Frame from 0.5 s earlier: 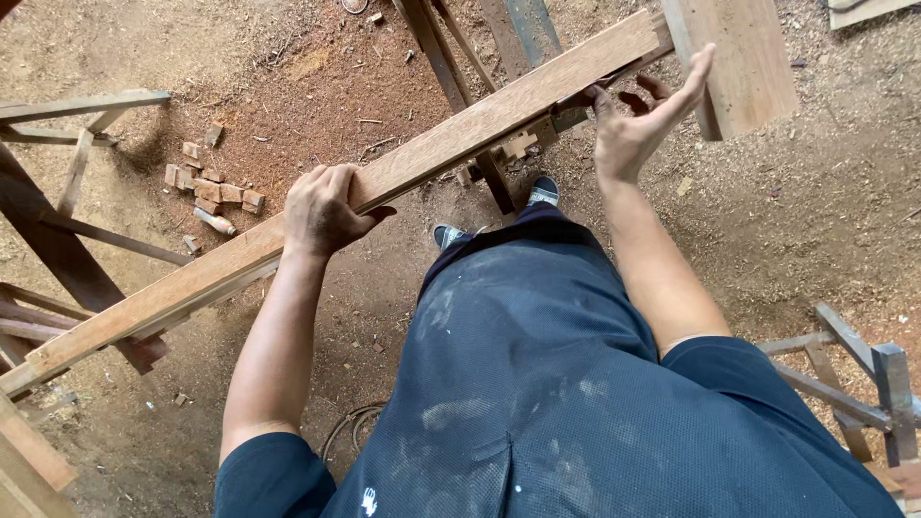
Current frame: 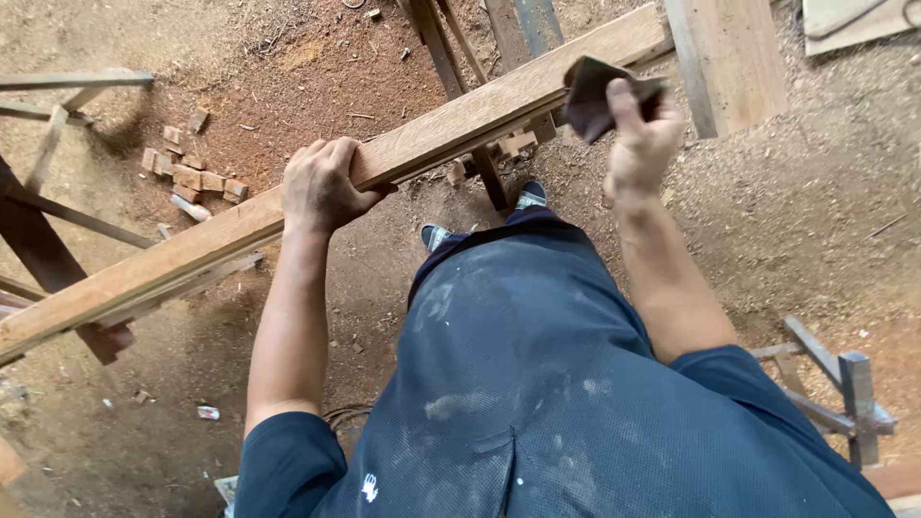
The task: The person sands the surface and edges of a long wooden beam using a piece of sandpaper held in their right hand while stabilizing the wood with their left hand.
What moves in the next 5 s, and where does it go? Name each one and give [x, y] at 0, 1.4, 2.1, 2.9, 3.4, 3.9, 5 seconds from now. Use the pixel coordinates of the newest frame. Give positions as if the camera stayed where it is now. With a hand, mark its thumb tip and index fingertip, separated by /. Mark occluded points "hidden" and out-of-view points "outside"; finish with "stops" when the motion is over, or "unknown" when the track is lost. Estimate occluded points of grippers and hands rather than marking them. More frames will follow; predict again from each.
folded dark brown sandpaper: [602, 98] [400, 91] [417, 86] [424, 103] [430, 100] [449, 106] [428, 113]
left hand: [396, 187]/[354, 157] [401, 121]/[398, 107] [430, 124]/[361, 82] [380, 122]/[362, 95] [423, 136]/[392, 109] [425, 118]/[450, 125] [375, 97]/[421, 108]
right hand: [616, 92]/[621, 88] [451, 60]/[410, 96] [426, 100]/[410, 82] [430, 52]/[416, 65] [411, 72]/[420, 80] [435, 97]/[426, 87] [434, 82]/[436, 117]

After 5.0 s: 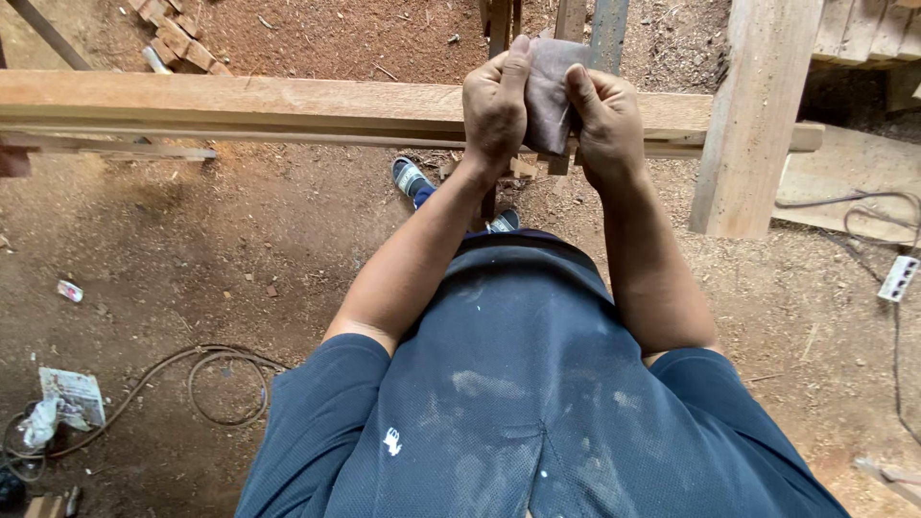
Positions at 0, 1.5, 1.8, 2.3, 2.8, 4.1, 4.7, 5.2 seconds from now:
folded dark brown sandpaper: [551, 92] [578, 95] [600, 98] [655, 112] [542, 140] [634, 127] [512, 110] [512, 116]
left hand: [518, 49]/[541, 86] [563, 130]/[547, 62] [577, 124]/[575, 123] [499, 143]/[461, 52] [437, 100]/[446, 94] [468, 140]/[462, 75] [476, 132]/[499, 83] [475, 134]/[499, 120]
right hand: [582, 68]/[555, 100] [583, 101]/[573, 96] [616, 116]/[607, 101] [659, 95]/[642, 95] [612, 124]/[598, 117] [635, 130]/[628, 118] [487, 132]/[486, 122] [604, 153]/[629, 139]

